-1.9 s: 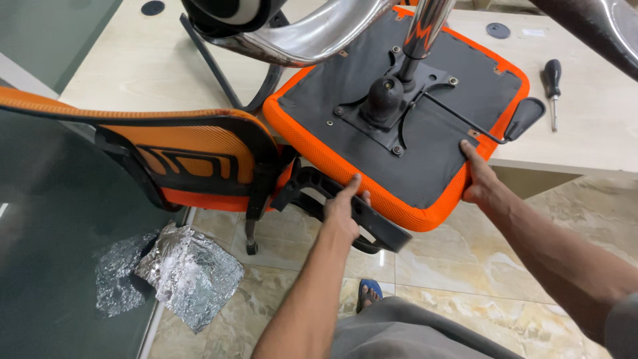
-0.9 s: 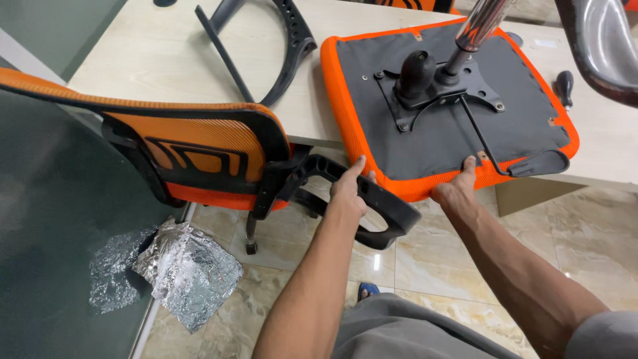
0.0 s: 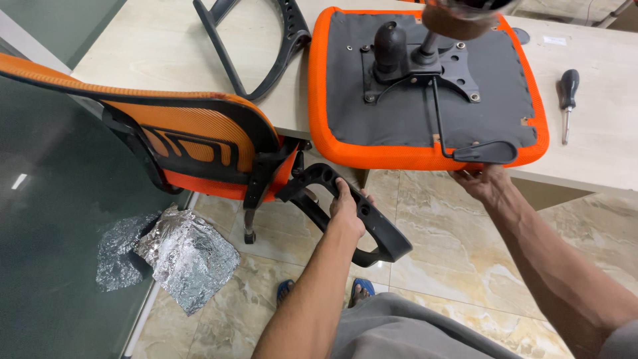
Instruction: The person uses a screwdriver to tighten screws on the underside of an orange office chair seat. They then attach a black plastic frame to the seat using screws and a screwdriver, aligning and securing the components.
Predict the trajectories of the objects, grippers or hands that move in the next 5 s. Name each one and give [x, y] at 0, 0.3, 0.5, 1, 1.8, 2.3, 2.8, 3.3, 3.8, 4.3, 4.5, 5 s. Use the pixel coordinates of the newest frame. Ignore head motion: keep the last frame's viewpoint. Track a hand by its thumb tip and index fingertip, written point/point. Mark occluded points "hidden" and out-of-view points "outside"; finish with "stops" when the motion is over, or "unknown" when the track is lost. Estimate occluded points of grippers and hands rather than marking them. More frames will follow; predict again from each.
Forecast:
orange office chair seat with chrome base: [424, 88] [417, 96] [409, 89] stops
black plastic armrest frame: [347, 209] [371, 215] [387, 210] [430, 197] [438, 181] [442, 174] [449, 154] [449, 153] [451, 148] [454, 145] [451, 148] [448, 145]
left hand: [338, 179]/[357, 190] [365, 188]/[383, 198] [385, 187]/[394, 195] [464, 177]/[478, 193] [414, 163]/[412, 170] [396, 189]/[385, 163] [417, 171]/[399, 149] [419, 172]/[398, 143] [404, 178]/[398, 147] [398, 175]/[394, 145] stops
right hand: [474, 142]/[468, 150] [442, 166]/[433, 173] [419, 203]/[415, 199] [529, 186]/[526, 208] [528, 148]/[528, 161] [537, 147]/[533, 159] [561, 127]/[554, 136] [525, 152]/[533, 141] [534, 146]/[538, 135] [531, 149]/[538, 139] [530, 159]/[548, 171] [505, 149]/[493, 164]

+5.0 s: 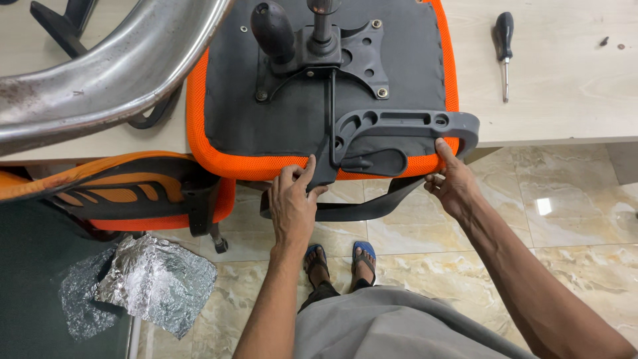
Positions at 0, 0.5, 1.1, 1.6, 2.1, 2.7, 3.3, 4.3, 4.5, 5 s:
orange office chair seat with chrome base: [324, 80] [338, 82] [330, 83] stops
black plastic armrest frame: [379, 145] [387, 155] [377, 149] [378, 150] [376, 152] [376, 153] [377, 152] stops
left hand: [324, 191]/[314, 157] [318, 192]/[314, 157] [321, 191]/[311, 156] [320, 191]/[310, 156] [325, 191]/[309, 157] [328, 191]/[314, 152] [327, 190]/[314, 152] [318, 163]/[269, 138] [270, 138]/[237, 171] [274, 140]/[260, 159]
right hand: [440, 139]/[431, 154] [444, 166]/[432, 181] [459, 149]/[468, 128] [458, 155]/[466, 134] [453, 157]/[468, 134] [453, 156]/[463, 137] [454, 156]/[462, 138] [440, 157]/[463, 151] [442, 156]/[463, 153] [446, 154]/[461, 145]

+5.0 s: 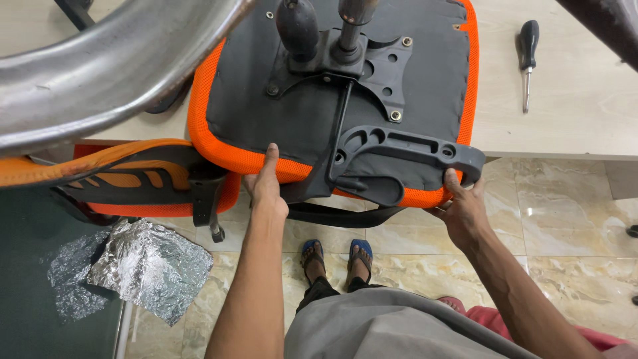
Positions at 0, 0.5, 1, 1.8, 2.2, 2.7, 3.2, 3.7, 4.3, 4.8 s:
left hand: [274, 145]/[259, 162] [359, 199]/[303, 160] [345, 201]/[328, 158] [345, 202]/[330, 157] [344, 202]/[330, 157] [344, 202]/[329, 157] [345, 200]/[330, 158] [346, 200]/[329, 157] [353, 206]/[331, 152] [483, 170]/[452, 123]
right hand: [449, 171]/[464, 162] [459, 165]/[486, 143] [460, 161]/[476, 145] [464, 162]/[477, 147] [466, 164]/[477, 147] [467, 164]/[473, 153] [468, 168]/[470, 155] [470, 166]/[473, 153] [485, 155]/[528, 124] outside

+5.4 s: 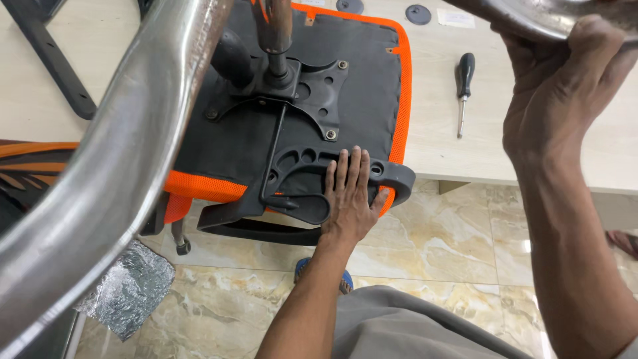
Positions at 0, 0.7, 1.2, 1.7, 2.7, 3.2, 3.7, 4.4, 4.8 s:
small black screw: [560, 89] [560, 89] [560, 89] [560, 89] [560, 89] [560, 89] [497, 108] [389, 146] [390, 144]
small metal washer: [572, 93] [572, 93] [572, 93] [584, 93] [516, 122] [500, 122] [476, 133] [372, 159] hidden
left hand: [388, 192]/[364, 151] [404, 186]/[373, 148] [503, 162]/[499, 146] [502, 163]/[489, 147] [544, 112]/[538, 113] [528, 118]/[528, 122] [504, 130]/[494, 128] [378, 162]/[373, 159] [389, 167]/[384, 163]
right hand: [589, 29]/[571, 30] outside [574, 119]/[573, 110] [593, 95]/[593, 86] [551, 109]/[539, 88] [611, 96]/[595, 76] [535, 110]/[527, 100] [410, 155]/[404, 148] [407, 150]/[401, 144]

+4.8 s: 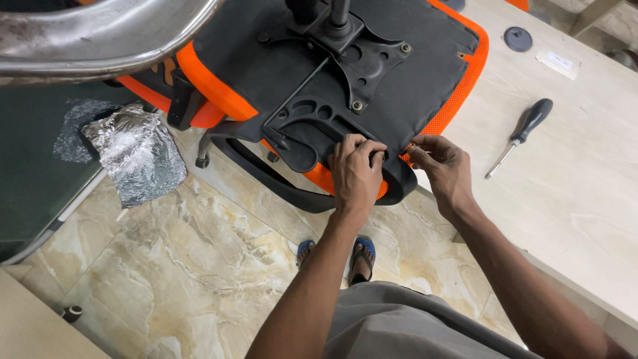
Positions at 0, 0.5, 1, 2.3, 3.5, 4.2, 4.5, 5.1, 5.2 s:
small black screw: [410, 147] [403, 143] [405, 139] [358, 132] [365, 132] [359, 131] stops
left hand: [385, 154]/[382, 148] [379, 154]/[374, 146] [382, 155]/[378, 150] [359, 138]/[355, 136] [363, 137]/[372, 138] [359, 139]/[369, 134] [353, 139]/[363, 134] [353, 141]/[364, 140] [353, 143]/[364, 140]
right hand: [412, 149]/[411, 141] [410, 142]/[410, 136] [409, 144]/[409, 137] [492, 146]/[524, 140] [386, 187]/[396, 159] [385, 186]/[392, 155] [388, 177]/[399, 142] [379, 154]/[385, 150] [380, 150]/[386, 147]

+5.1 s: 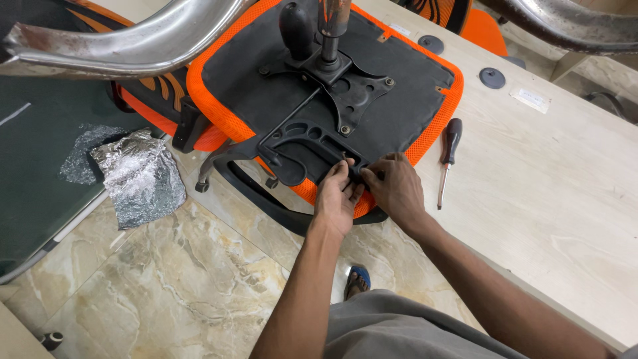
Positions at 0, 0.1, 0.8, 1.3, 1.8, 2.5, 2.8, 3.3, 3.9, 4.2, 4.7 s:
black-handled screwdriver: [449, 158] [449, 158] [449, 158] [468, 119] [429, 125] [416, 125] [420, 125] [464, 125] [499, 155] [506, 175] [489, 164]
small black screw: [344, 156] [345, 155] [342, 159] [339, 161] [341, 160] [342, 159] [342, 160] [345, 159] [361, 148] [374, 147] [383, 160]
small metal washer: [367, 171] [367, 171] [367, 171] [367, 171] [367, 171] [365, 173] [365, 173] [403, 169] [435, 174] [441, 188] [441, 188]
left hand: [341, 162]/[351, 161] [341, 163]/[350, 161] [340, 164]/[348, 165] [337, 165]/[346, 165] [339, 164]/[347, 164] [339, 165]/[349, 164] [340, 165]/[349, 166] [341, 164]/[352, 165] [359, 155]/[371, 157] [372, 153]/[385, 156] [381, 165]/[385, 165]
right hand: [364, 174]/[370, 170] [365, 170]/[371, 168] [436, 182]/[462, 176] [432, 150]/[432, 148] [386, 154]/[388, 152] [373, 155]/[380, 156] [388, 146]/[389, 150] [425, 147]/[428, 149] [463, 163]/[463, 164] [472, 180]/[474, 181] [464, 183]/[472, 187]

